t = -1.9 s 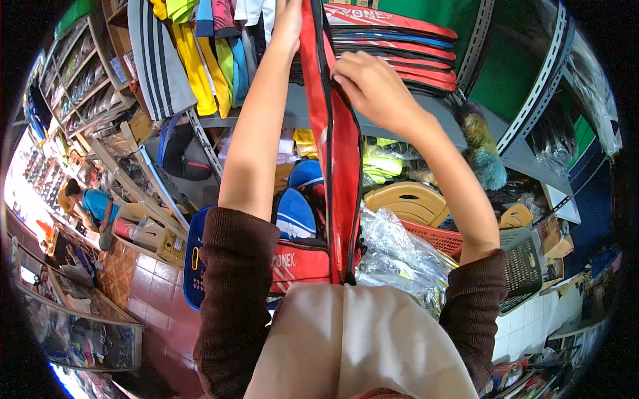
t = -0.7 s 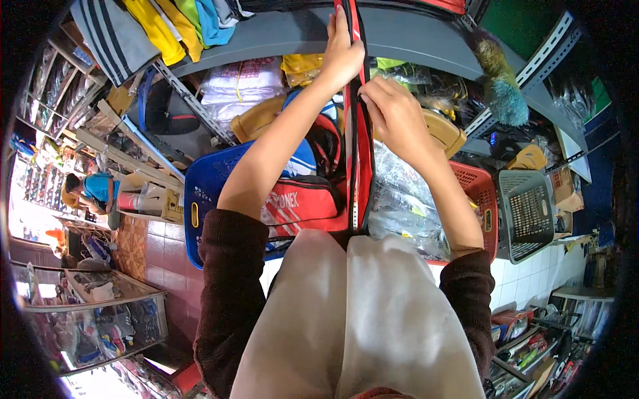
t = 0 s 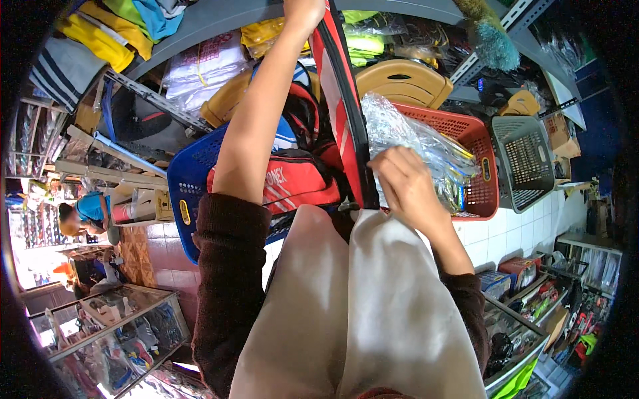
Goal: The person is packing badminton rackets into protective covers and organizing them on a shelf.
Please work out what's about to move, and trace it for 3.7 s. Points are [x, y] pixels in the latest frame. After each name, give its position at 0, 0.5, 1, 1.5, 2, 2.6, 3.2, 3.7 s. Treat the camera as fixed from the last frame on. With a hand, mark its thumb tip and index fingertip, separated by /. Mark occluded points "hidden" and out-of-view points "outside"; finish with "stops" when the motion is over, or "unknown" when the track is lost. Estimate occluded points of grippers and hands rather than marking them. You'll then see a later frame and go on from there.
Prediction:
red Yonex racket cover: [341, 95] [337, 100] [333, 97] [346, 100] [335, 99] [389, 21] outside hidden
left hand: outside outside outside [323, 10]/outside [321, 8]/outside [336, 14]/outside outside unknown
right hand: [384, 178]/[377, 169] [379, 228]/[372, 218] [363, 224]/[361, 218] [378, 213]/[379, 209] [369, 205]/[374, 193] [432, 31]/[426, 3] unknown

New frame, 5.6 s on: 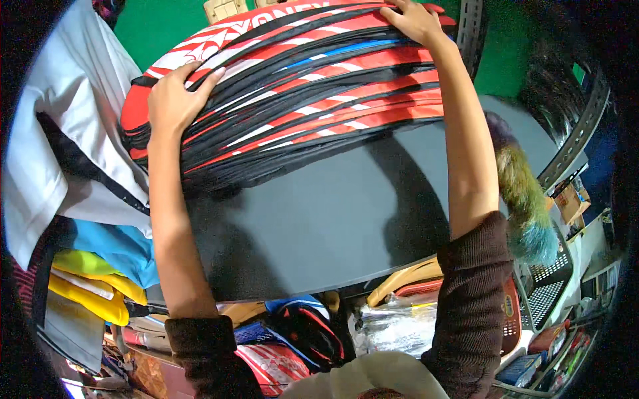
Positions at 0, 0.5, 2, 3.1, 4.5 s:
red Yonex racket cover: [285, 30] [256, 34] [296, 20] stops
left hand: [218, 72]/[193, 65] [266, 206]/[264, 163] [245, 172]/[187, 140] [438, 134]/[464, 120] [390, 20]/outside
right hand: [381, 9]/[392, 0] [388, 7]/outside [492, 75]/[471, 69] [469, 80]/[445, 76] [464, 80]/[450, 89]

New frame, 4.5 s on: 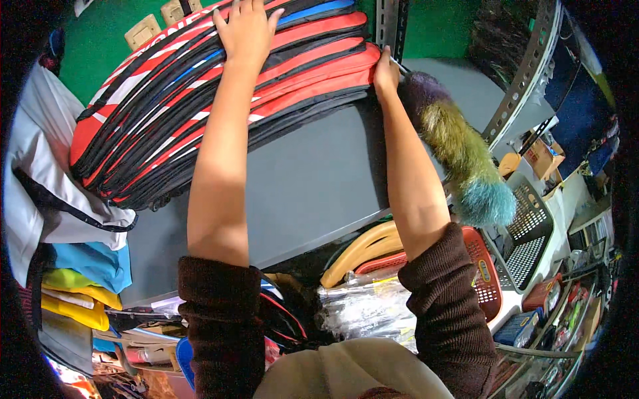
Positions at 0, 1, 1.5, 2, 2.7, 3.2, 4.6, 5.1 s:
red Yonex racket cover: [270, 352] [270, 352] [270, 352] [272, 365] [281, 380] [308, 368] [253, 300] [230, 300]
left hand: [283, 8]/outside [273, 118]/[266, 81] [243, 371]/[236, 365] [340, 369]/[312, 361] outside [269, 354]/[271, 349] outside outside/[250, 394]
right hand: [389, 46]/[380, 58] [395, 27]/[401, 24] [297, 326]/[295, 322] [334, 354]/[336, 349] [322, 368]/[317, 362] [340, 395]/[317, 394] outside/[250, 393] outside/[251, 387]

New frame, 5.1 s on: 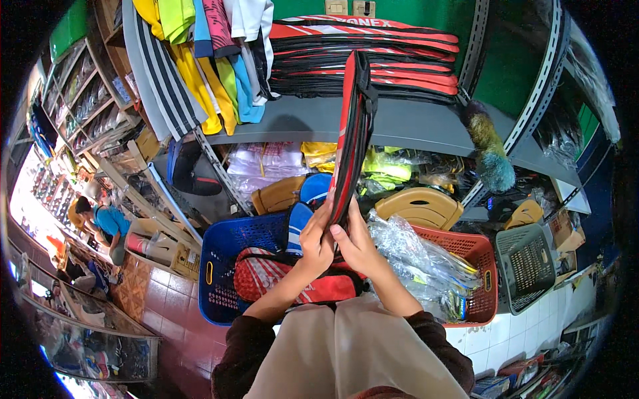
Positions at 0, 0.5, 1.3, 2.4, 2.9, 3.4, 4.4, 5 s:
red Yonex racket cover: [352, 140] [225, 155] [374, 141] [338, 180] [334, 188] [335, 205] [318, 199] [366, 213]
left hand: [329, 222]/[330, 201] [195, 192]/[178, 187] [351, 239]/[367, 248] [330, 204]/[330, 207] [324, 181]/[327, 184] [307, 189]/[310, 196] [276, 191]/[285, 184] [426, 223]/[434, 204]
right hand: [331, 225]/[343, 186] [331, 271]/[313, 288] [397, 115]/[408, 84] [339, 195]/[351, 180] [341, 212]/[348, 218] [355, 210]/[355, 220] [424, 220]/[413, 227] [457, 284]/[452, 282]

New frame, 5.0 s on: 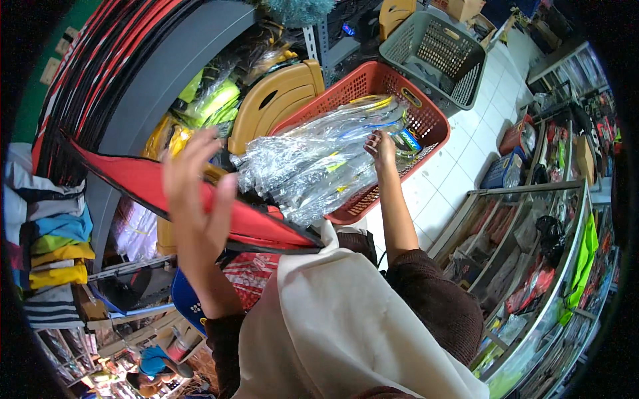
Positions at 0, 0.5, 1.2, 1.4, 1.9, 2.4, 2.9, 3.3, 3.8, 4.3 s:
left hand: [226, 173]/[213, 142] [304, 151]/[297, 139] [295, 153]/[294, 148] [295, 153]/[293, 145] [304, 147]/[301, 142] [291, 145]/[284, 141] stops
right hand: [379, 130]/[371, 131] [341, 138]/[341, 131] [330, 150]/[334, 144] [329, 153]/[333, 146] [367, 132]/[367, 133] [354, 134]/[353, 131] [341, 125]/[340, 128] [353, 129]/[349, 133] [378, 114]/[380, 117] [384, 118]/[387, 119]

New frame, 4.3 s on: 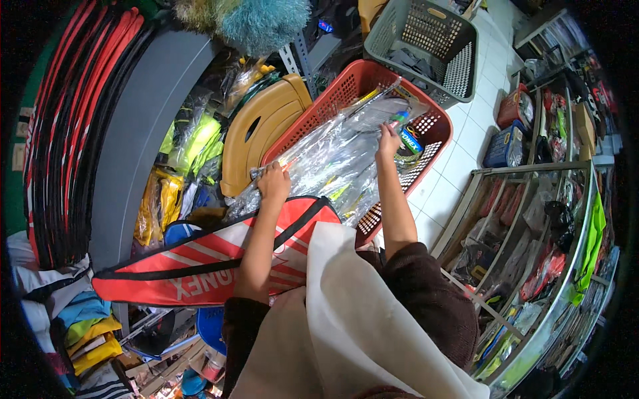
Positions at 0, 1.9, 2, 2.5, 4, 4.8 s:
red Yonex racket cover: [218, 261] [218, 261] [218, 261] [218, 261] [218, 261] [283, 232]
plastic-wrapped badminton racket: [344, 138] [451, 88] [375, 80] [206, 304] [176, 305] [129, 207]
left hand: [285, 172]/[276, 167] [286, 208]/[281, 187] [211, 247]/[213, 210] [168, 363]/[158, 352] [99, 305]/[85, 278] [231, 261]/[241, 265]
right hand: [380, 123]/[383, 121] [554, 132]/[548, 108] [504, 106]/[488, 79] [457, 110]/[367, 76] [237, 299]/[230, 287] [154, 244]/[162, 239]

